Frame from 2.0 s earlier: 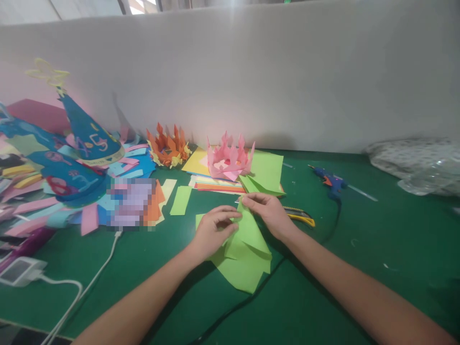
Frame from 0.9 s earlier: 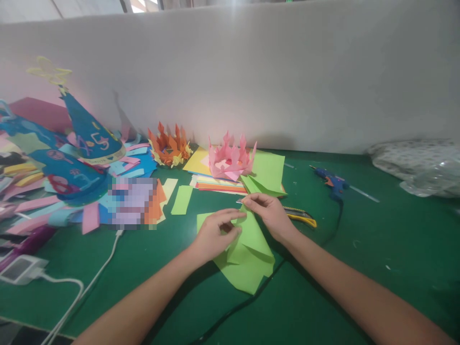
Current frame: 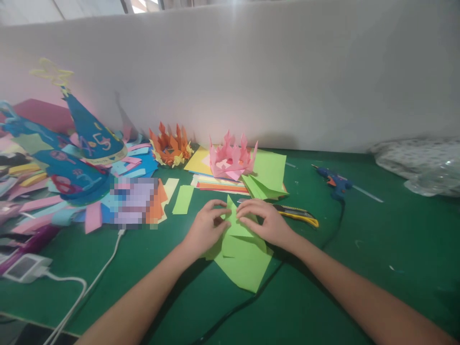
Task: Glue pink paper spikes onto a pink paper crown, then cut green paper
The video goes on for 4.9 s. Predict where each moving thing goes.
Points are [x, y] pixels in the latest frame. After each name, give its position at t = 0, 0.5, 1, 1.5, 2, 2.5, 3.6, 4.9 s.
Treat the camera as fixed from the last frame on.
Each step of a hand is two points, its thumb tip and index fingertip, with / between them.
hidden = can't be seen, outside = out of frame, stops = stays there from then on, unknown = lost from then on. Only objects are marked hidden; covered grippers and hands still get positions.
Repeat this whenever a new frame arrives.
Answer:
left hand: [229, 222]/[234, 214] [229, 230]/[233, 227] [228, 246]/[233, 222] [229, 244]/[231, 223] [225, 232]/[230, 222] [229, 226]/[230, 220] [229, 230]/[228, 219] [217, 207]/[225, 208]
right hand: [242, 218]/[237, 219] [237, 236]/[227, 236] [237, 239]/[227, 236] [237, 239]/[227, 237] [237, 239]/[227, 236] [237, 243]/[227, 237] [262, 247]/[262, 253] [256, 236]/[246, 239]

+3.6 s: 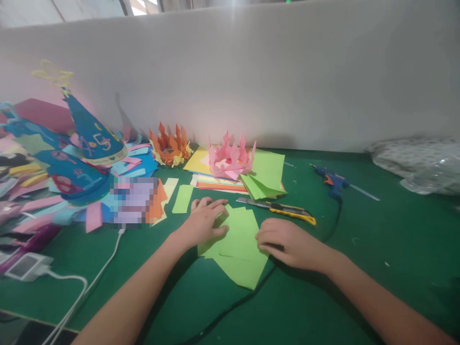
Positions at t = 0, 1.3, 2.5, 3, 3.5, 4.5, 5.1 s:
pointed green paper piece: [237, 232] [240, 231] [232, 236] [232, 226] [233, 218] stops
large angular green paper sheet: [244, 266] [244, 266] [247, 266] [245, 256] [242, 252] stops
left hand: [229, 228]/[227, 218] [217, 206]/[224, 207] [225, 222]/[230, 213] [225, 224]/[231, 228] [231, 226]/[227, 226] [221, 220]/[232, 225] [224, 221]/[231, 223]
right hand: [261, 244]/[261, 251] [255, 234]/[245, 237] [248, 242]/[242, 243] [247, 232]/[242, 235] [239, 225]/[243, 226] [235, 221]/[244, 223] [235, 221]/[244, 223]

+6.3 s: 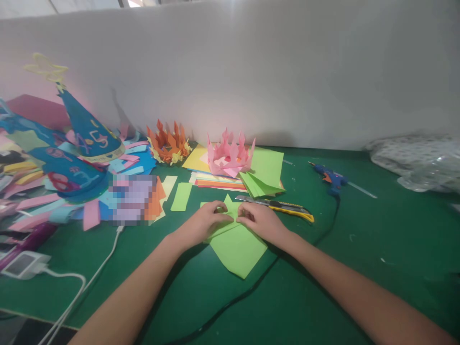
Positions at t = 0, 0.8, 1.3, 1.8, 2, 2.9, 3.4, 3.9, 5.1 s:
right hand: [237, 219]/[241, 218] [240, 220]/[239, 223] [238, 232]/[232, 230] [239, 233]/[231, 230] [239, 234]/[228, 231] [236, 235]/[226, 230] [236, 236]/[227, 225] [235, 236]/[228, 223] [233, 243]/[224, 230]

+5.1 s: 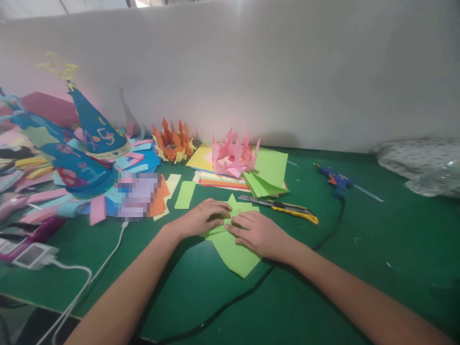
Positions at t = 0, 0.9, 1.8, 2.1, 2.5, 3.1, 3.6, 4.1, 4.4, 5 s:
yellow utility knife: [284, 208] [284, 208] [274, 203] [274, 204] [269, 209] [267, 219] [267, 221] [265, 223] [264, 223] [261, 227]
left hand: [226, 222]/[232, 219] [225, 220]/[231, 220] [227, 228]/[234, 222] [227, 229]/[237, 223] [228, 230]/[233, 218] [228, 225]/[235, 218] [227, 223]/[238, 216] [216, 217]/[238, 217] stops
right hand: [235, 242]/[226, 228] [221, 247]/[212, 237] [279, 213]/[271, 209] [277, 209]/[273, 203] [276, 215]/[264, 207] [273, 220]/[257, 217] [277, 222]/[259, 220] [272, 224]/[254, 222] [273, 224]/[255, 223] [273, 228]/[255, 226]

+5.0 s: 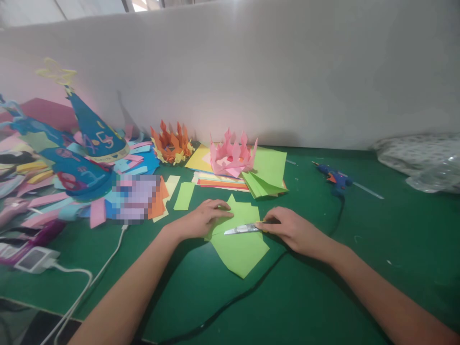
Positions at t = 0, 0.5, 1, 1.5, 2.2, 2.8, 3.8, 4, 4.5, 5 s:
yellow utility knife: [260, 226] [260, 222] [255, 226] [250, 228] [246, 230] [248, 232] [282, 209] stops
small green paper strip: hidden hidden hidden hidden hidden hidden [212, 216] [199, 201] [193, 189] [188, 193]
left hand: [215, 218]/[236, 217] [217, 217]/[228, 219] [217, 216]/[229, 219] [217, 216]/[228, 219] [217, 216]/[229, 219] [219, 217]/[230, 219] [212, 208]/[218, 208] [194, 195]/[197, 185] [196, 193]/[197, 187] [231, 223]/[220, 212]
right hand: [272, 227]/[254, 226] [269, 225]/[253, 220] [264, 229]/[247, 226] [260, 230]/[244, 227] [257, 232]/[240, 229] [259, 234]/[243, 232] [252, 238]/[237, 233] [252, 238]/[235, 230] [252, 237]/[238, 232] [253, 238]/[237, 227]

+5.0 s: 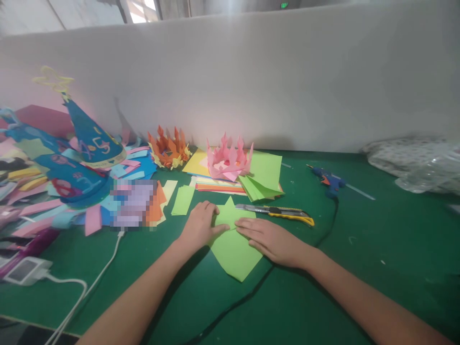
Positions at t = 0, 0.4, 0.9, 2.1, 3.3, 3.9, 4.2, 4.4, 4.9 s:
pointed green paper piece: [228, 215] [241, 205] [261, 188] stops
large angular green paper sheet: [236, 252] [236, 252] [237, 243] [245, 228] [249, 237] [248, 233] [249, 233] [249, 233] [246, 235]
left hand: [229, 227]/[218, 216] [221, 212]/[219, 213] [231, 231]/[220, 216] [228, 214]/[221, 212] [234, 216]/[227, 211] [236, 218]/[226, 218] [236, 221]/[226, 218] [236, 221]/[226, 219] [233, 225]/[234, 212]
right hand: [251, 242]/[235, 231] [261, 227]/[247, 215] [260, 225]/[249, 215] [258, 223]/[252, 204] [235, 224]/[244, 231] [239, 221]/[234, 218] [239, 222]/[234, 217] [239, 222]/[234, 217] [235, 225]/[233, 211]

